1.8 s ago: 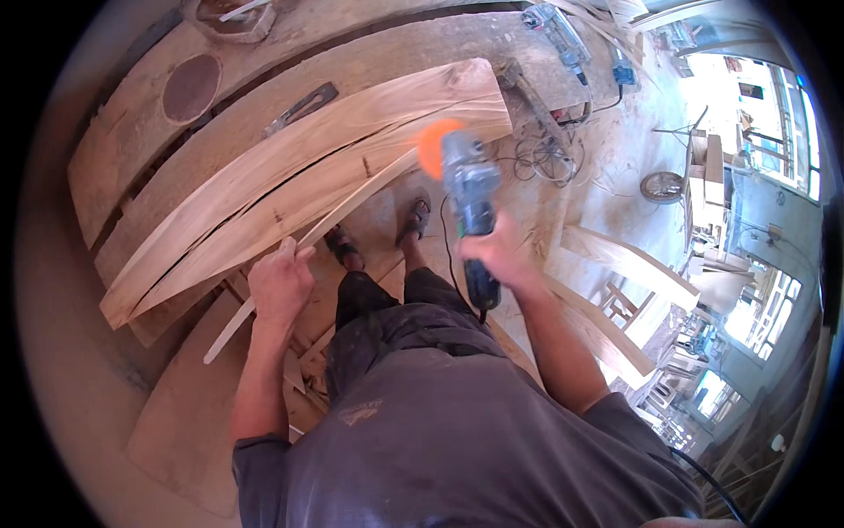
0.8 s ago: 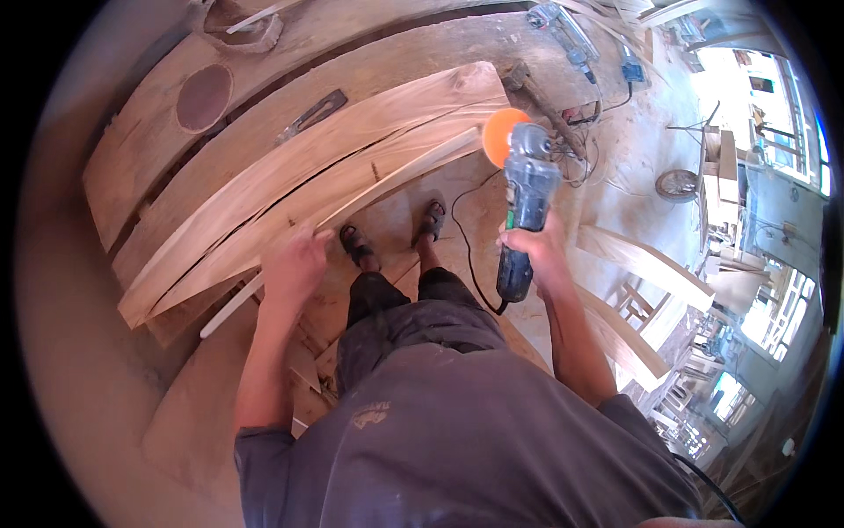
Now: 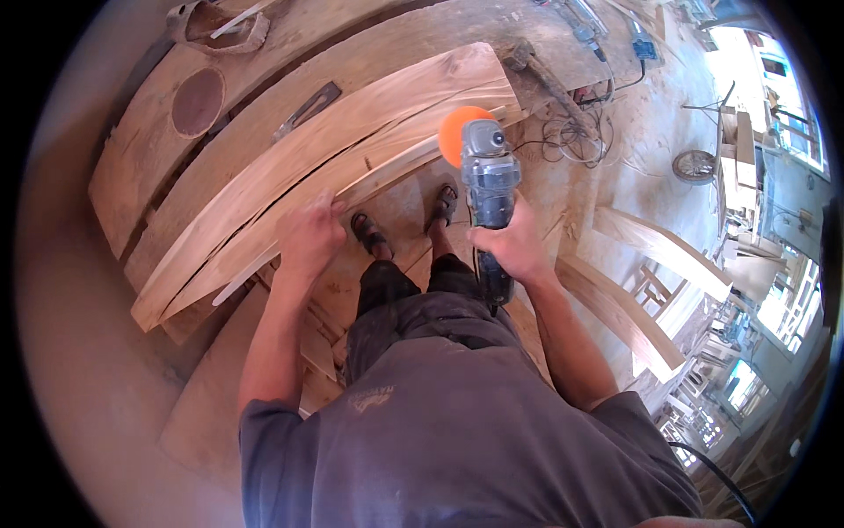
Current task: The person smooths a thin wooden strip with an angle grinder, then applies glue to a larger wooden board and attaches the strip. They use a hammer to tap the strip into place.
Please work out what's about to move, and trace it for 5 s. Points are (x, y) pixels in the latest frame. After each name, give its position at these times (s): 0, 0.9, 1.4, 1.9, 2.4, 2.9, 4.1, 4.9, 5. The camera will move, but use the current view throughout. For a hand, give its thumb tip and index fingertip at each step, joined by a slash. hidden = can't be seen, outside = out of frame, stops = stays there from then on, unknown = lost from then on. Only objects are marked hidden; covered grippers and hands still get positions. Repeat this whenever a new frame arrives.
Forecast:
angle grinder with orange disc: (489, 194) (482, 196) (480, 196) (464, 209) (473, 199) (495, 188) (492, 183) (476, 208) (445, 219)
right hand: (470, 233)/(483, 202) (465, 234)/(483, 199) (468, 235)/(487, 201) (460, 245)/(479, 207) (469, 235)/(491, 196) (481, 225)/(503, 190) (481, 217)/(498, 187) (454, 244)/(470, 210) (434, 251)/(450, 216)

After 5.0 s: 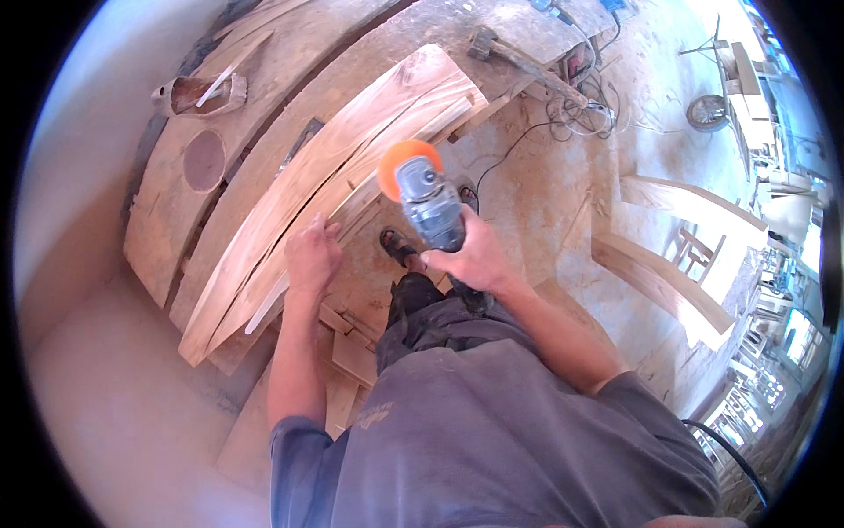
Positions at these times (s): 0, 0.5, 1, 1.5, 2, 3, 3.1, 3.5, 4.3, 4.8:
angle grinder with orange disc: (437, 222) (463, 194) (500, 167) (501, 175) (499, 167) (470, 185) (484, 172) (487, 169) (513, 174) (479, 180)
right hand: (429, 254)/(444, 217) (450, 222)/(469, 192) (481, 193)/(493, 168) (482, 202)/(496, 174) (479, 195)/(491, 169) (459, 215)/(476, 178) (468, 202)/(482, 170) (471, 198)/(483, 170) (493, 194)/(504, 178) (465, 208)/(476, 183)

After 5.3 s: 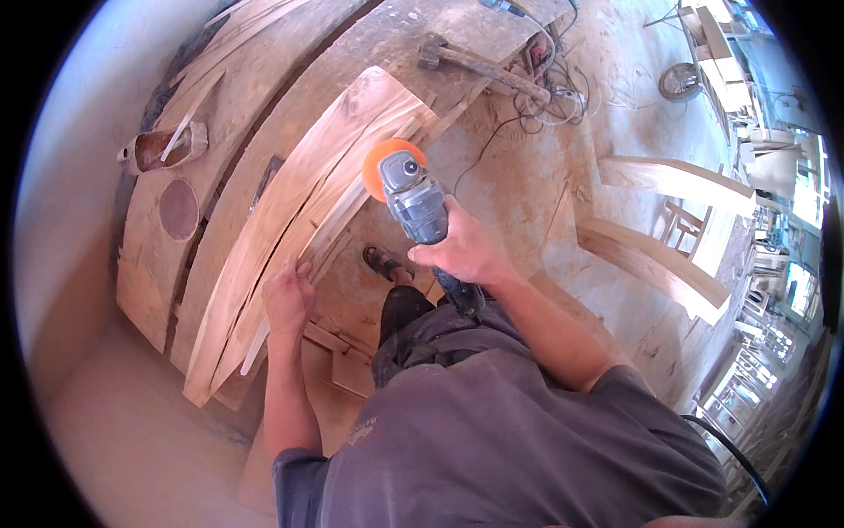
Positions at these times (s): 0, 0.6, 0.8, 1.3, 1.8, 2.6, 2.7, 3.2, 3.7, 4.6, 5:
angle grinder with orange disc: (421, 218) (456, 183) (484, 169) (435, 189) (409, 215) (475, 153) (466, 161) (419, 210) (477, 142) (455, 184) (507, 164)
thin wooden strip: (318, 247) (318, 243) (324, 239) (326, 238) (328, 236) (330, 231) (331, 231) (328, 233) (326, 234) (329, 236) (337, 219)
left hand: (303, 265)/(297, 269) (307, 263)/(301, 268) (316, 255)/(309, 259) (319, 254)/(313, 255) (320, 253)/(313, 252) (319, 255)/(313, 252) (318, 255)/(312, 253) (316, 254)/(310, 253) (316, 255)/(311, 255) (316, 255)/(311, 255) (334, 237)/(321, 251)
right hand: (416, 250)/(431, 209) (444, 213)/(456, 185) (465, 196)/(472, 172) (424, 224)/(435, 191) (404, 251)/(421, 207) (454, 183)/(463, 156) (448, 193)/(460, 163) (413, 245)/(429, 202) (457, 170)/(466, 148) (443, 211)/(456, 182) (487, 185)/(493, 169)

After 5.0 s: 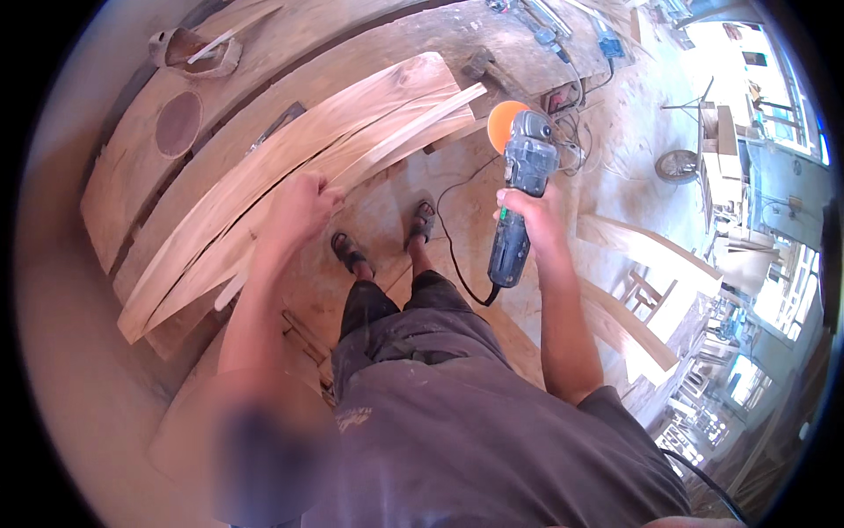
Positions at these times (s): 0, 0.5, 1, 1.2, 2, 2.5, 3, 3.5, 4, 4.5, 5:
angle grinder with orange disc: (525, 180) (472, 202) (426, 202) (446, 192) (407, 208) (410, 207) (408, 208) (469, 174) (459, 179) (461, 186) (460, 172)
left hand: (336, 196)/(317, 207) (312, 212)/(303, 215) (313, 211)/(306, 213) (316, 211)/(309, 213) (315, 212)/(308, 214) (315, 212)/(308, 215) (315, 212)/(306, 216) (315, 211)/(307, 213) (315, 212)/(306, 215) (315, 226)/(306, 227) (313, 231)/(306, 231)
right hand: (503, 192)/(509, 181) (452, 229)/(464, 203) (411, 233)/(427, 201) (422, 222)/(436, 194) (396, 239)/(416, 205) (398, 235)/(419, 202) (395, 238)/(416, 205) (441, 198)/(458, 175) (438, 204)/(455, 177) (441, 213)/(454, 187) (445, 198)/(457, 173)

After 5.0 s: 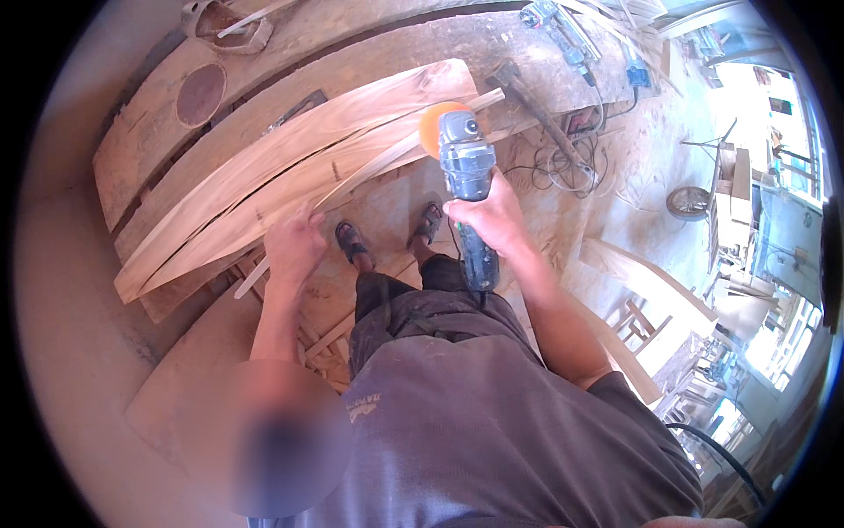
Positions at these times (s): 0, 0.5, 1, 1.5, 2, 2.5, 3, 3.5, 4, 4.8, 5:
angle grinder with orange disc: (470, 181) (463, 180) (515, 155) (495, 162) (414, 204) (495, 160) (517, 180) (461, 201) (475, 185) (464, 192) (481, 176)
thin wooden strip: (351, 183) (353, 181) (350, 184) (334, 194) (333, 194) (333, 193) (338, 204) stops
left hand: (318, 219)/(312, 218) (315, 218)/(310, 219) (314, 218)/(309, 218) (295, 234)/(289, 237) (293, 230)/(289, 228) (293, 229)/(288, 225) (302, 240)/(297, 240) (312, 242)/(299, 258) stops
right hand: (451, 205)/(466, 181) (451, 207)/(470, 178) (493, 177)/(507, 158) (476, 186)/(488, 164) (416, 230)/(437, 194) (477, 182)/(494, 164) (496, 201)/(506, 180) (455, 227)/(472, 198) (464, 211)/(483, 183) (460, 217)/(479, 187) (467, 205)/(485, 179)

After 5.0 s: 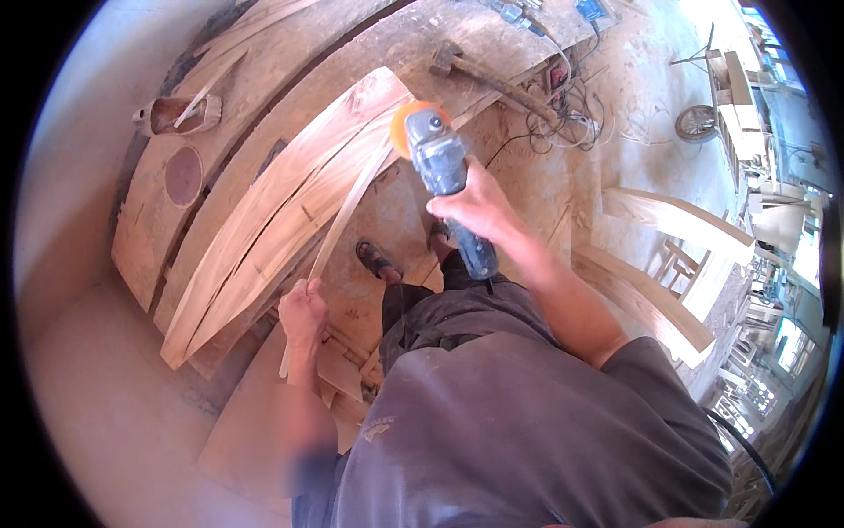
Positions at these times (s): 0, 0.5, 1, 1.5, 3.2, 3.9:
angle grinder with orange disc: (442, 173) (433, 179) (428, 191) (446, 171) (457, 157) (438, 189)
right hand: (433, 207)/(450, 173) (431, 213)/(448, 176) (424, 223)/(438, 185) (433, 210)/(445, 174) (444, 187)/(453, 155) (434, 221)/(454, 178)

